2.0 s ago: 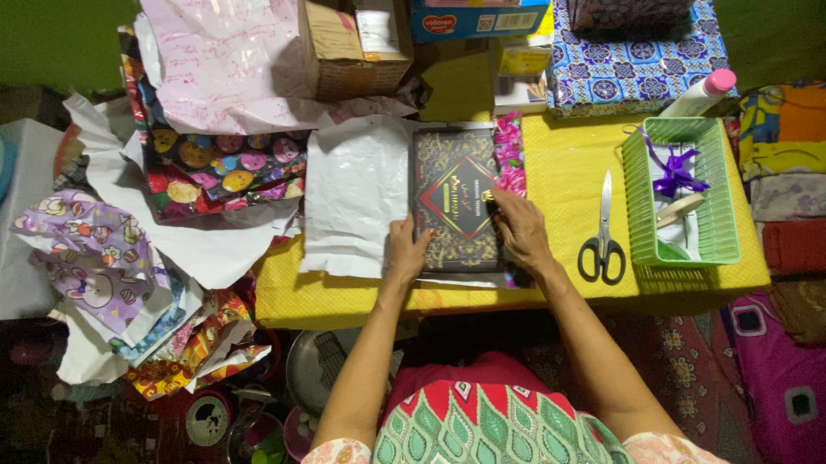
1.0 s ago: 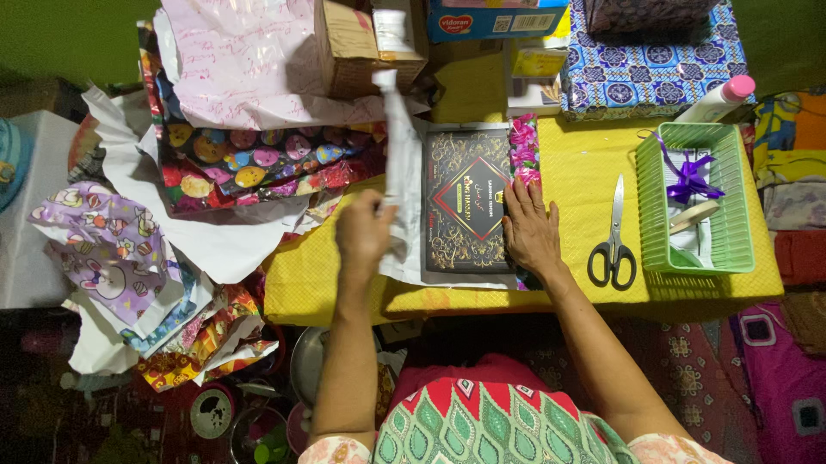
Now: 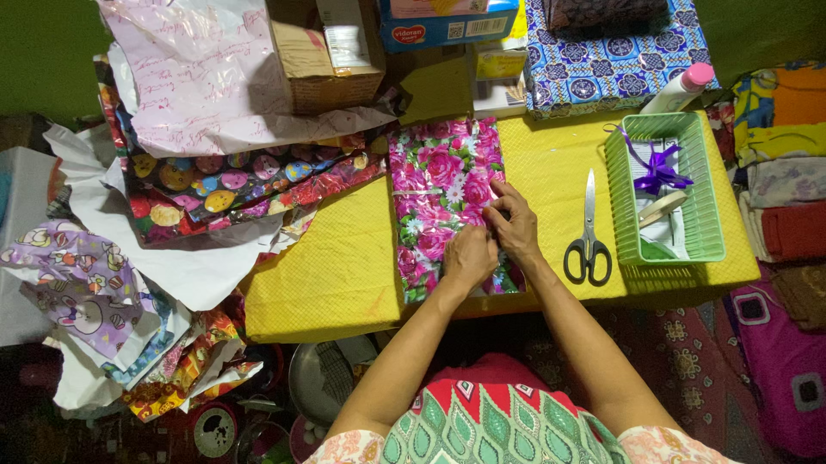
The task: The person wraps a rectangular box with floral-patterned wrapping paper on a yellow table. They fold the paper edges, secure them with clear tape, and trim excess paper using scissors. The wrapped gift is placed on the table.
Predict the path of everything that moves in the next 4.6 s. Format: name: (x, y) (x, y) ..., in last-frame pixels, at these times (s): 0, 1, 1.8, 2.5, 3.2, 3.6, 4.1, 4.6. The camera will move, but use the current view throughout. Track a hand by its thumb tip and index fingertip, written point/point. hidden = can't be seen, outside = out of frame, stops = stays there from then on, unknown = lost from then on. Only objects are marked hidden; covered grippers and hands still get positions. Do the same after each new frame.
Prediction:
left hand: (491, 241)/(485, 240) (491, 247)/(474, 199) (493, 247)/(470, 200) (486, 256)/(471, 214) (486, 221)/(465, 182) (485, 224)/(470, 184) (476, 216)/(442, 177) (433, 220)/(400, 198)
right hand: (486, 210)/(490, 208) (493, 213)/(497, 170) (474, 193)/(463, 162) (467, 177)/(461, 159) (466, 162)/(473, 131) (478, 148)/(485, 116) (508, 195)/(504, 173) (496, 229)/(501, 188)

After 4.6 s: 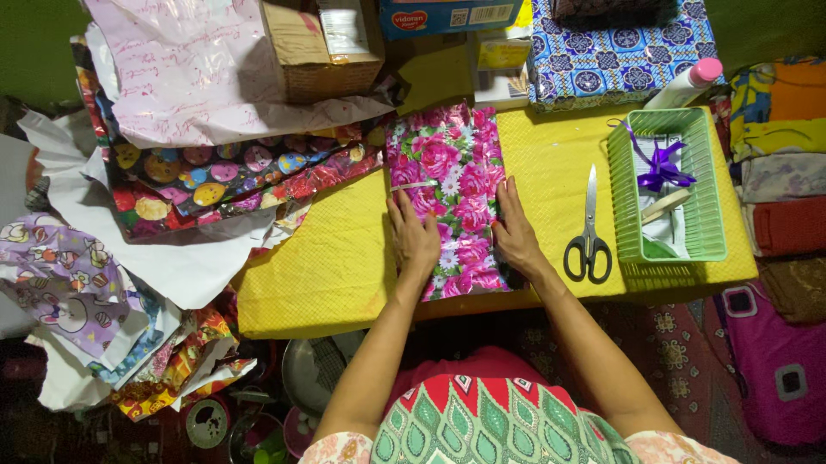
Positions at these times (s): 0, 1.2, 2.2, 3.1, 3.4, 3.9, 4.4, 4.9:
left hand: (431, 211)/(397, 188) (452, 214)/(428, 187) (482, 226)/(469, 187) (490, 243)/(470, 186) (492, 252)/(466, 187) (489, 267)/(464, 189) (489, 274)/(468, 192) (486, 246)/(472, 194)
right hand: (495, 222)/(502, 180) (490, 197)/(495, 201) (492, 203)/(496, 180) (491, 247)/(492, 176) (495, 265)/(492, 186) (492, 248)/(498, 218) (490, 244)/(499, 224) (493, 199)/(483, 169)

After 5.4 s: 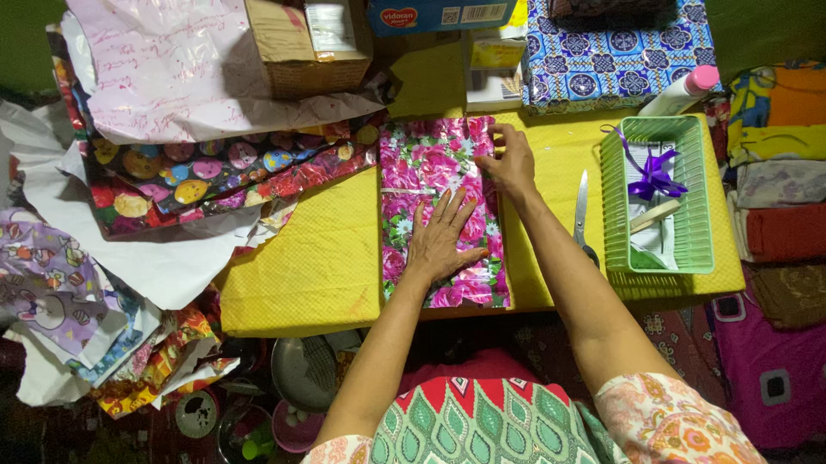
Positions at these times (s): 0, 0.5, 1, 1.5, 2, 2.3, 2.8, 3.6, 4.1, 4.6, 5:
black-handled scissors: (580, 232) (580, 232) (580, 232) (580, 232) (580, 232) (580, 232) (549, 238) (625, 262) (551, 248) (544, 252) (544, 252)
roll of clear tape: (654, 215) (654, 215) (644, 213) (640, 212) (638, 207) (630, 220) (630, 220) (630, 220) (630, 220) (631, 227) (640, 228)
left hand: (489, 255)/(474, 199) (484, 220)/(465, 178) (477, 218)/(463, 182) (471, 217)/(463, 184) (470, 219)/(462, 184) (469, 220)/(461, 186) (473, 226)/(466, 190) (545, 230)/(552, 220) (566, 222)/(569, 219) (589, 229)/(580, 239) (592, 229)/(583, 237)
right hand: (474, 160)/(489, 130) (482, 160)/(492, 135) (659, 208)/(661, 200) (647, 218)/(661, 214) (603, 241)/(611, 212) (592, 248)/(596, 246) (536, 270)/(563, 241) (607, 295)/(620, 258) (553, 283)/(562, 265) (662, 231)/(671, 199) (660, 236)/(663, 225)

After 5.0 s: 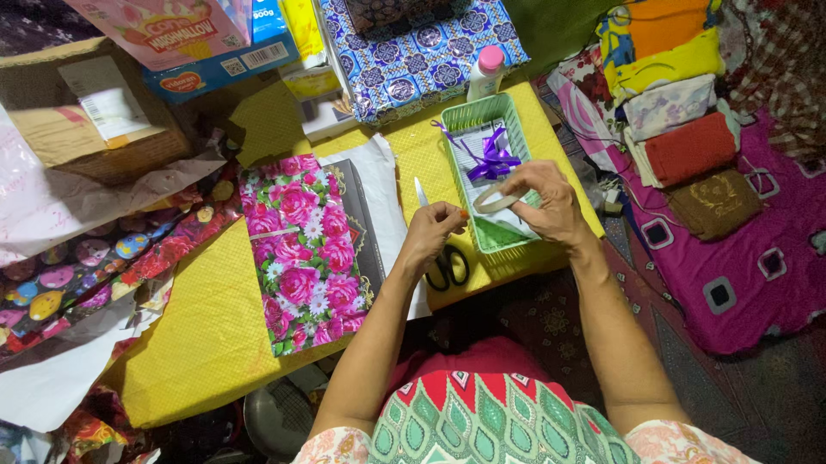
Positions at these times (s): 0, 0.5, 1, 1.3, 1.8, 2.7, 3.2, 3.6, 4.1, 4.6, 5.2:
pink floral wrapping paper: (323, 251) (323, 251) (323, 251) (323, 251) (323, 251) (323, 251) (323, 251) (323, 251) (323, 251) (323, 251) (344, 227)
black-handled scissors: (440, 249) (440, 249) (440, 249) (440, 249) (440, 249) (456, 325) (414, 297) (421, 271) (355, 224) stops
roll of clear tape: (498, 197) (493, 202) (473, 204) (487, 197) (516, 184) stops
piece of clear tape: hidden hidden hidden hidden hidden (423, 239) (419, 234) (417, 223) (409, 215) (398, 213) (451, 176)
left hand: (465, 211)/(464, 219) (449, 200)/(449, 209) (409, 212)/(405, 221) (411, 216)/(407, 226) (419, 228)/(418, 234) (418, 232)/(420, 236) (416, 227)/(418, 232) (413, 216)/(414, 222) (395, 219)/(402, 219) (381, 216)/(392, 211) (403, 228)/(364, 189)
right hand: (511, 201)/(508, 191) (496, 201)/(499, 200) (493, 203)/(481, 194) (491, 201)/(477, 189) (474, 263)/(467, 253) (459, 348)/(464, 322) (435, 297)/(440, 277) (444, 278)/(459, 259) (419, 218)/(420, 208) (405, 210)/(407, 210) (437, 184)/(456, 164)

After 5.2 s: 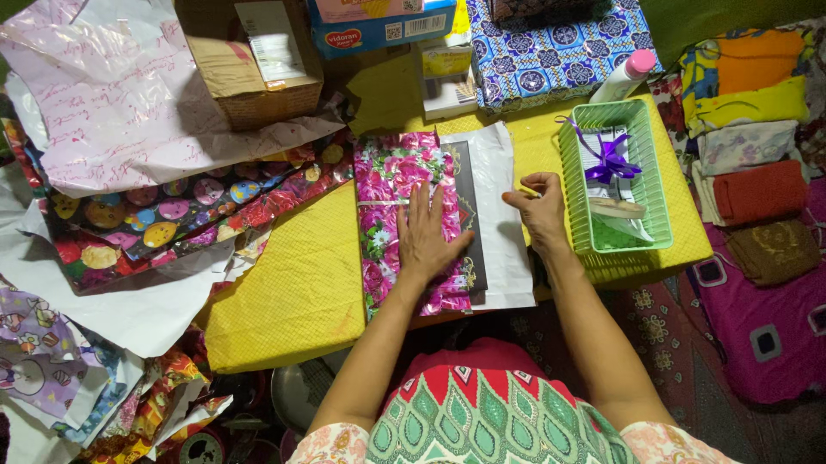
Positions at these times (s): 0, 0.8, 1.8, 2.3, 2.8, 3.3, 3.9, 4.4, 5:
pink floral wrapping paper: (429, 222) (417, 220) (422, 220) (421, 220) (423, 218) (417, 223) stops
piece of clear tape: (521, 192) (473, 196) (464, 198) hidden hidden hidden hidden hidden (458, 195)
left hand: (467, 234)/(436, 188) (454, 227)/(446, 221) (443, 201)/(434, 187) (448, 190)/(442, 185) (467, 235)/(433, 183) (436, 218)/(433, 218) (440, 211)/(435, 210) (454, 228)/(454, 202) (437, 224)/(455, 194)
right hand: (506, 198)/(528, 181) (470, 197)/(488, 188) (462, 203)/(483, 190) (470, 210)/(479, 195) (474, 214)/(490, 193) (468, 216)/(485, 196) (455, 221)/(473, 193) (478, 213)/(499, 191) (467, 209)/(476, 184)

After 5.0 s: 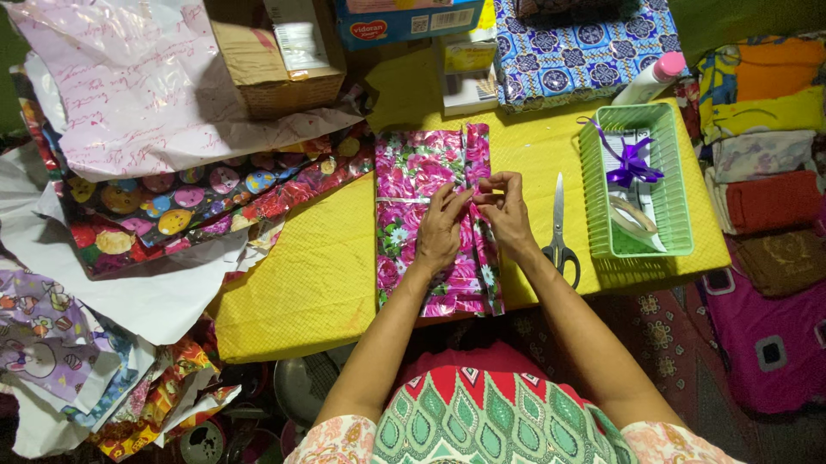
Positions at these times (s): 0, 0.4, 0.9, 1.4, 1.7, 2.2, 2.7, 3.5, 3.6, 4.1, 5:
piece of clear tape: (474, 191) (473, 188) (469, 183) (466, 175) (463, 175) (461, 173) (462, 172) hidden hidden hidden hidden
left hand: (450, 219)/(471, 190) (456, 216)/(467, 192) (461, 215)/(465, 186) (465, 216)/(465, 190) (466, 216)/(465, 189) (464, 218)/(463, 194) (462, 216)/(464, 191) (464, 218)/(465, 191) (463, 218)/(465, 191) (452, 217)/(465, 192) (574, 209)/(582, 197)
right hand: (482, 206)/(492, 181) (482, 196)/(489, 177) (485, 196)/(482, 173) (471, 169)/(472, 172) (470, 170)/(473, 174) (466, 171)/(475, 174) (477, 165)/(474, 174) (467, 170)/(500, 163) (471, 170)/(496, 165) (504, 186)/(508, 181) (633, 245)/(645, 236)

